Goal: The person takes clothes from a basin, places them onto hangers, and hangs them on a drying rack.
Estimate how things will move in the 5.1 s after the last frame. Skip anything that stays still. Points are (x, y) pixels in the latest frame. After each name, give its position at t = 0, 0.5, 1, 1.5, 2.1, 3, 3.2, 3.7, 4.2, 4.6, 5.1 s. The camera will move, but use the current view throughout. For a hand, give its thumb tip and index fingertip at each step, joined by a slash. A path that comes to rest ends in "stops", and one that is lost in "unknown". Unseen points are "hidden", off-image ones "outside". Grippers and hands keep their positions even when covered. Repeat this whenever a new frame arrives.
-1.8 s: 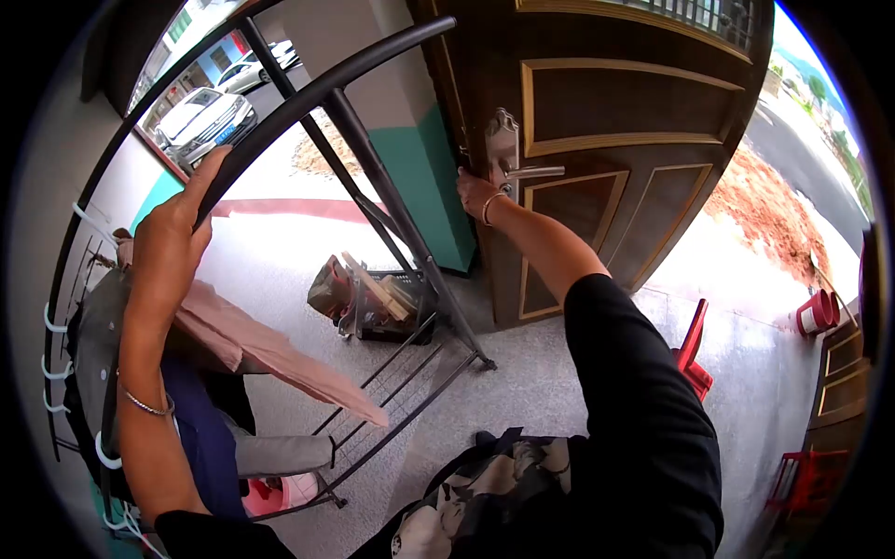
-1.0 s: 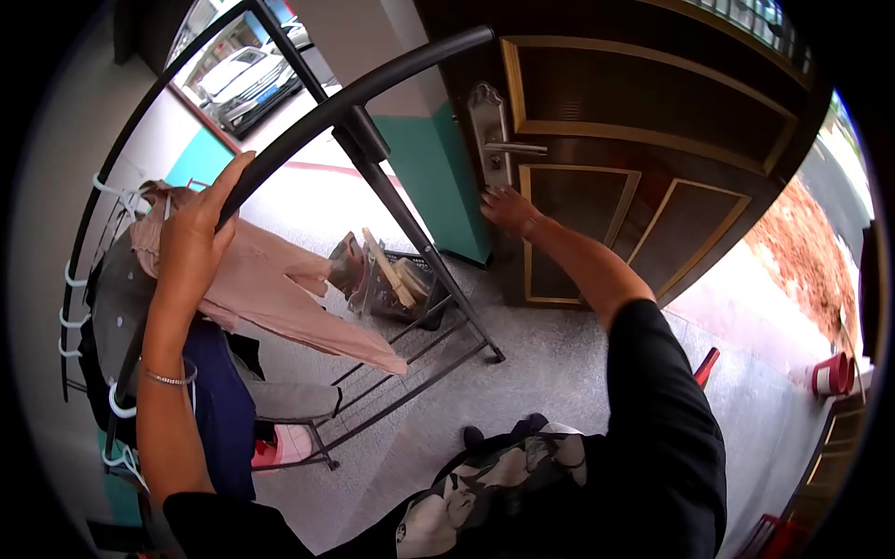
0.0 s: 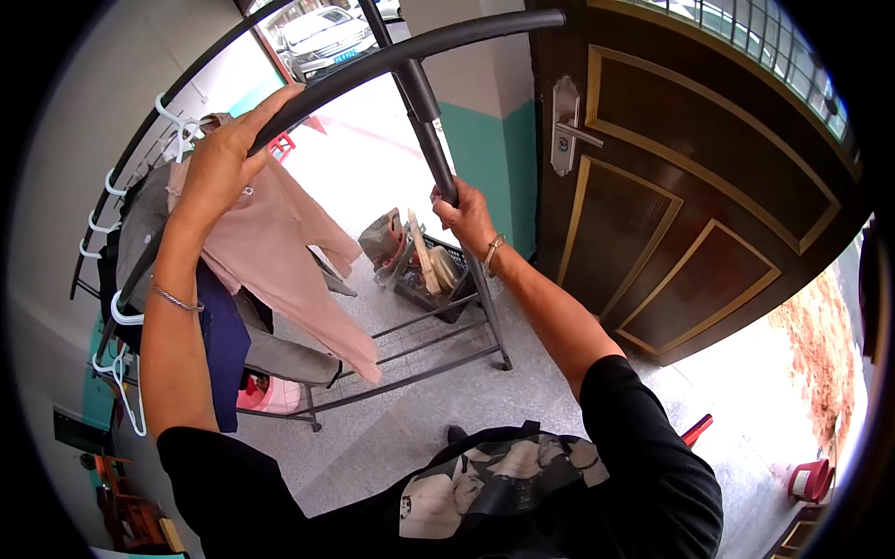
wheeled metal drying rack: (301, 238) (301, 237) (302, 231) (315, 224) (365, 236) (359, 299) (342, 312) (328, 297) (350, 305) (359, 286) (359, 286)
red wooden chair: (694, 433) (694, 433) (694, 433) (694, 433) (643, 475) (613, 398) (612, 393) (602, 388) (593, 392) stops
left hand: (261, 147)/(291, 87) (263, 142)/(290, 84) (252, 146)/(283, 87) (301, 155)/(311, 97) (473, 242)/(458, 204) (491, 223)/(477, 213) (513, 230)/(488, 217) (547, 215)/(524, 201) (449, 454)/(455, 436) outside/(371, 557) (316, 556)/(318, 553)
right hand: (436, 203)/(437, 200) (437, 202)/(439, 201) (438, 201)/(441, 201) (439, 201)/(446, 200) (639, 495)/(637, 488) (640, 334)/(644, 321) (634, 329)/(638, 307) (536, 304)/(536, 286) (541, 289)/(547, 286) (530, 391)/(536, 389) (418, 473)/(423, 467)

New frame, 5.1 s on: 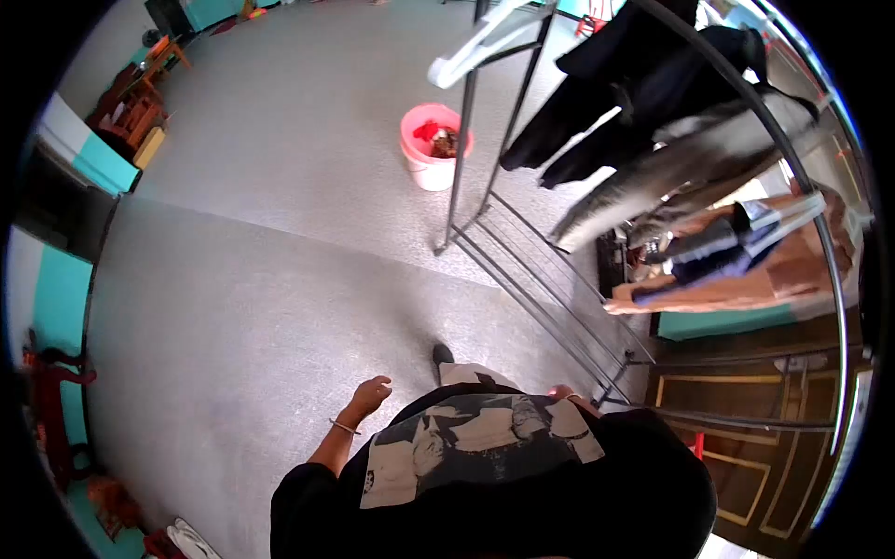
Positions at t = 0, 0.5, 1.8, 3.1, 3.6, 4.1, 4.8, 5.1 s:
orange and navy patterned shirt: (445, 143) (445, 143) (443, 140) outside (390, 7) outside outside outside
left hand: (389, 392)/(387, 385) (332, 404)/(331, 405) (296, 275)/(299, 279) (386, 26)/(377, 11) (356, 13)/(373, 26) outside outside outside
right hand: (543, 402)/(547, 400) (395, 251)/(401, 247) (446, 135)/(450, 130) outside outside outside outside outside

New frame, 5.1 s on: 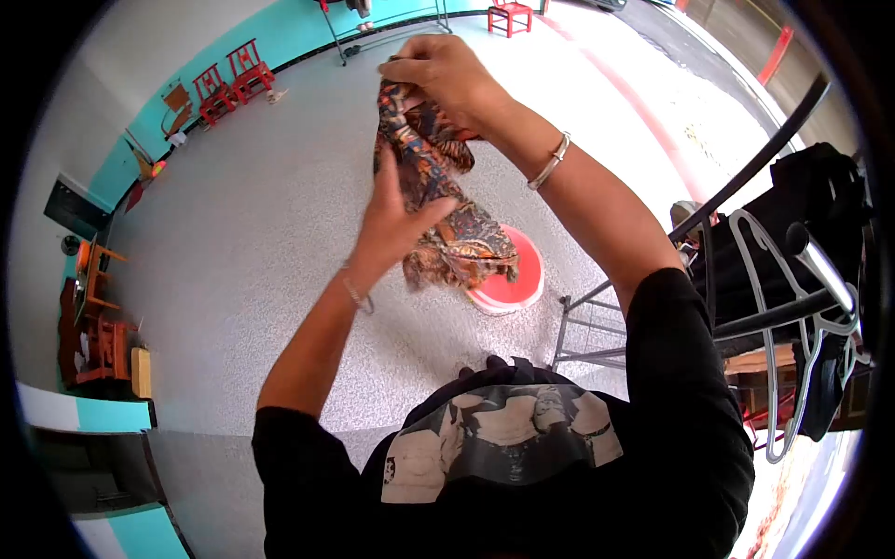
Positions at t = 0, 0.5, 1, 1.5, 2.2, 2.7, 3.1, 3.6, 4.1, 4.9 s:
orange and navy patterned shirt: (436, 189) (497, 240) (548, 307) (625, 406) (604, 430) (618, 429) (644, 463) (659, 482) (644, 469) (641, 459)
left hand: (446, 197)/(393, 146) (471, 162)/(489, 167) (519, 210)/(538, 217) (600, 371)/(588, 356) (547, 375)/(549, 361) (627, 399)/(624, 392) (699, 421)/(697, 418) (704, 514)/(706, 511) (683, 450)/(687, 445) (593, 449)/(593, 416)
right hand: (384, 70)/(394, 78) (480, 118)/(484, 130) (593, 285)/(571, 281) (659, 353)/(643, 354) (670, 412)/(658, 405) (679, 395)/(681, 381) (653, 436)/(643, 431) (631, 444)/(622, 433) (633, 420)/(628, 402) (732, 454)/(719, 449)

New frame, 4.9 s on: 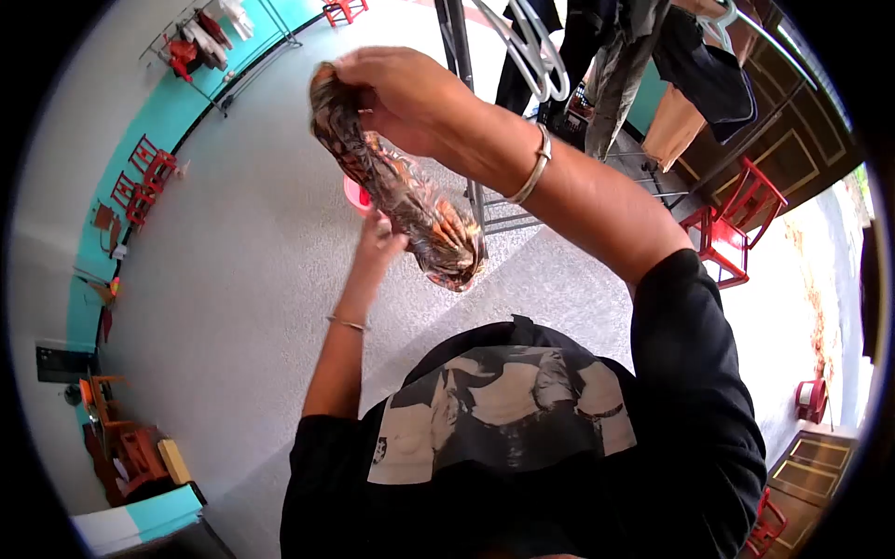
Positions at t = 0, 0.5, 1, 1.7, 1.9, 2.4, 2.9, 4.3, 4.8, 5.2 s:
orange and navy patterned shirt: (403, 189) (383, 199) (366, 208) (365, 234) (379, 235) (400, 244) (413, 244) (416, 211) (414, 220) (412, 229)

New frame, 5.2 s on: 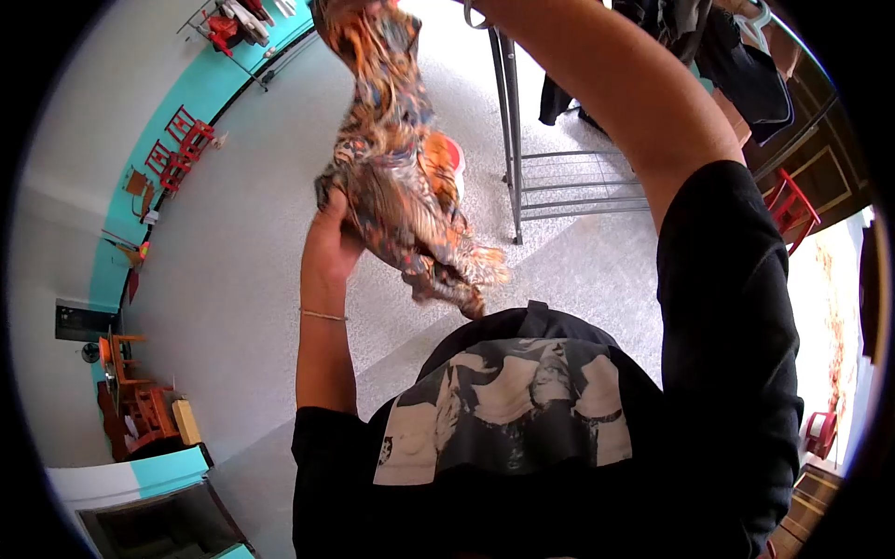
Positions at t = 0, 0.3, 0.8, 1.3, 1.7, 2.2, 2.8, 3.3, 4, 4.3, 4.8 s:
orange and navy patterned shirt: (431, 188) (428, 194) (459, 148) (471, 162) (517, 153) (501, 157) (523, 187) (516, 238) (521, 226) (499, 222) (469, 248)
white plastic hanger: (574, 31) (574, 31) (574, 31) (574, 31) (574, 31) (574, 31) (574, 31) (574, 31) (574, 31) (570, 9) (663, 70)

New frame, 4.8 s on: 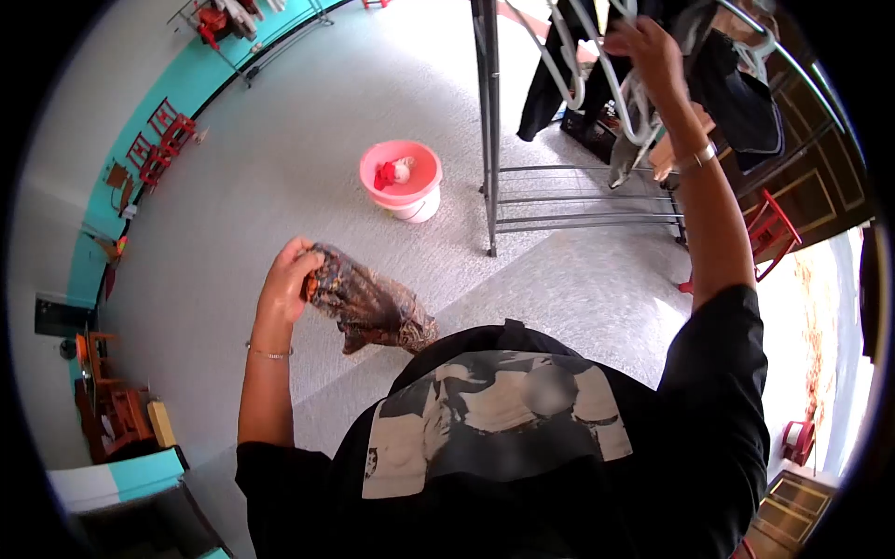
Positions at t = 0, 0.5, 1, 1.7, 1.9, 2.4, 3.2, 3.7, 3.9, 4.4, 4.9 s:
orange and navy patterned shirt: (364, 300) (343, 302) (397, 281) (404, 332) (368, 302) (378, 292) (430, 309) (477, 309) (500, 310) (579, 313) (661, 309)
white plastic hanger: (622, 77) (578, 315) (415, 271) (477, 326) (435, 254) (381, 234) (456, 270) (485, 263) (532, 259) (626, 257) (670, 269)
left hand: (322, 255)/(316, 254) (311, 260)/(303, 260) (401, 285)/(405, 267) (380, 295)/(368, 280) (330, 258)/(306, 251) (288, 244)/(274, 246) (405, 277)/(397, 272) (416, 262)/(416, 251) (412, 218)/(418, 223) (462, 241)/(470, 231) (635, 261)/(633, 249)
right hand: (621, 26)/(617, 29) (558, 300)/(555, 290) (411, 296)/(410, 283) (484, 328)/(442, 305) (468, 330)/(453, 297) (508, 322)/(495, 309) (467, 355)/(475, 344) (569, 302)/(575, 284) (612, 304)/(623, 298) (692, 296)/(689, 299) (736, 283)/(721, 297)

